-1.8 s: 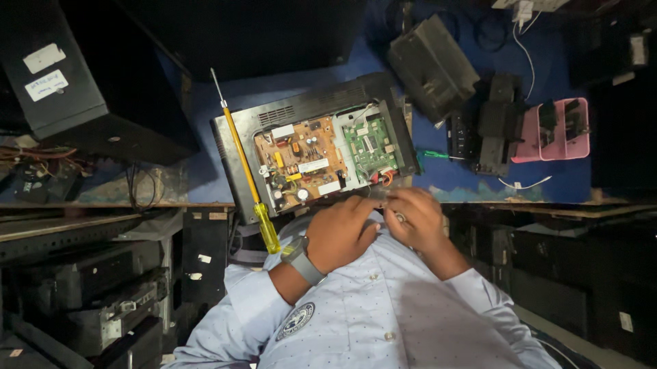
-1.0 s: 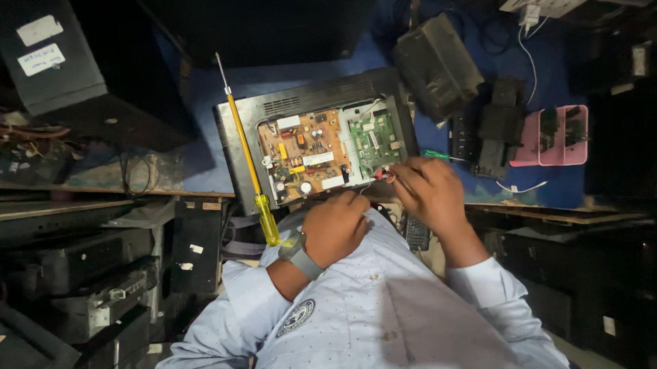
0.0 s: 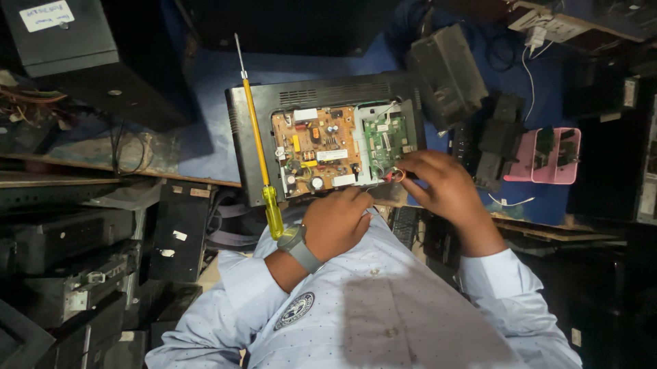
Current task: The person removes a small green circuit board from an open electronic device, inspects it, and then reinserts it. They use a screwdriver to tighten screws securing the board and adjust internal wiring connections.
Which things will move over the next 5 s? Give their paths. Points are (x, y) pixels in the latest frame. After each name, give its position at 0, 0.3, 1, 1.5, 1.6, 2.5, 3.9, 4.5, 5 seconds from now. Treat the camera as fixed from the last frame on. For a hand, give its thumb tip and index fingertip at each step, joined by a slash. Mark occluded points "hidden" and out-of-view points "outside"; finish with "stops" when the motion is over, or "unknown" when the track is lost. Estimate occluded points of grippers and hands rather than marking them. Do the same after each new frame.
thin white wire: (374, 187) (373, 186) (373, 185) (373, 185) (373, 185) (373, 183) (376, 173) (385, 179) (383, 176)
left hand: (370, 219)/(367, 206) (370, 218)/(367, 206) (371, 217)/(367, 208) (372, 217)/(367, 207) (372, 217)/(367, 207) (373, 220)/(371, 203) (370, 211)/(385, 186) (369, 208)/(376, 174) (370, 211)/(373, 172)
right hand: (402, 180)/(400, 163) (404, 178)/(402, 162) (408, 177)/(400, 162) (407, 178)/(398, 162) (412, 180)/(398, 163) (406, 174)/(404, 157) (385, 182)/(391, 165) (387, 176)/(392, 168) (386, 176)/(392, 167)

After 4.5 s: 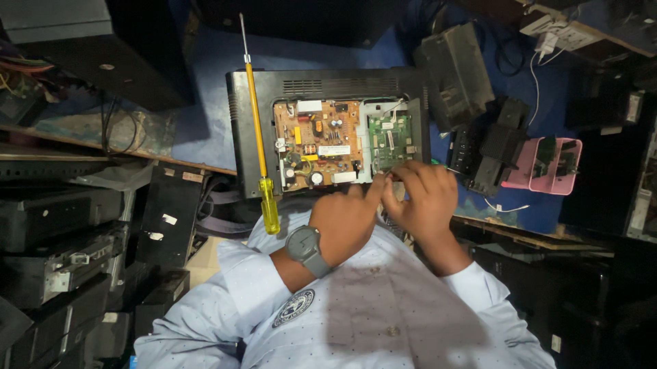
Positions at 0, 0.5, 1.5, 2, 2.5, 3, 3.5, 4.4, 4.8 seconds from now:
right hand: (389, 178)/(395, 170) (388, 178)/(396, 169) (387, 179)/(393, 173) (387, 180)/(392, 170) (406, 184)/(397, 168) (403, 184)/(395, 171) (398, 181)/(397, 172) (391, 185)/(386, 174) (395, 181)/(390, 170)

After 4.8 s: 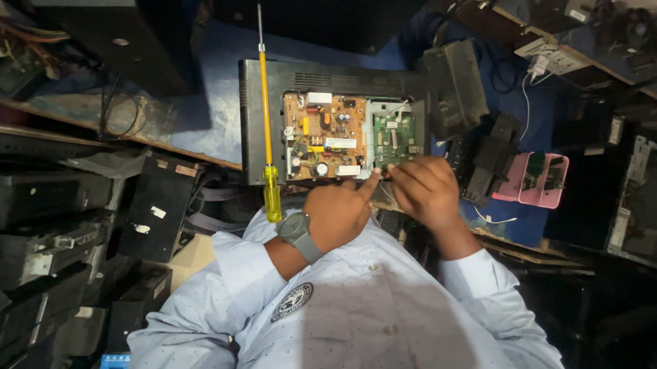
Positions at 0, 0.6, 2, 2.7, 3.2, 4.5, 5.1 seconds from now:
thin white wire: (384, 188) (385, 185) hidden (379, 168) hidden (387, 199) (383, 186)
left hand: (366, 206)/(376, 171) (365, 205)/(377, 170) (373, 207)/(382, 173) (376, 211)/(380, 172) (374, 213)/(382, 171) (364, 209)/(376, 173) (362, 220)/(367, 208)

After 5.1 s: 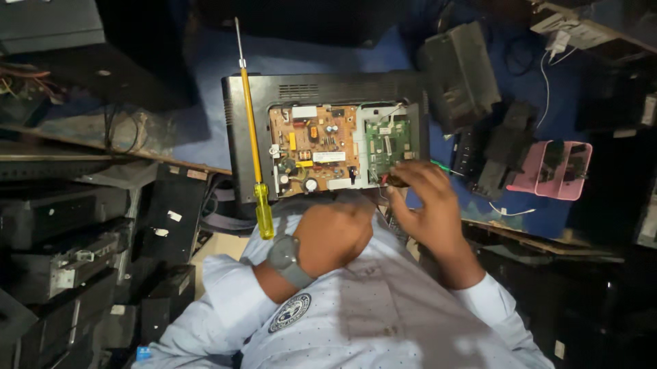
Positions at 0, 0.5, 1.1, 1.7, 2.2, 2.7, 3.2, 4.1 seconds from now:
thin white wire: (381, 191) (371, 183) (372, 185) (379, 194) (373, 192) (371, 198) (383, 200) (376, 203)
left hand: (362, 225)/(366, 213) (333, 220)/(336, 206) (303, 195)/(309, 178) (218, 168)/(211, 152) (210, 160)/(204, 147) (210, 161)/(203, 147) (214, 182)/(198, 164) (364, 253)/(363, 241)
right hand: (390, 191)/(392, 173) (375, 190)/(378, 176) (376, 193)/(375, 177) (395, 189)/(396, 180) (380, 189)/(382, 181) (380, 194)/(383, 185) (400, 204)/(407, 190) (396, 213)/(399, 206)

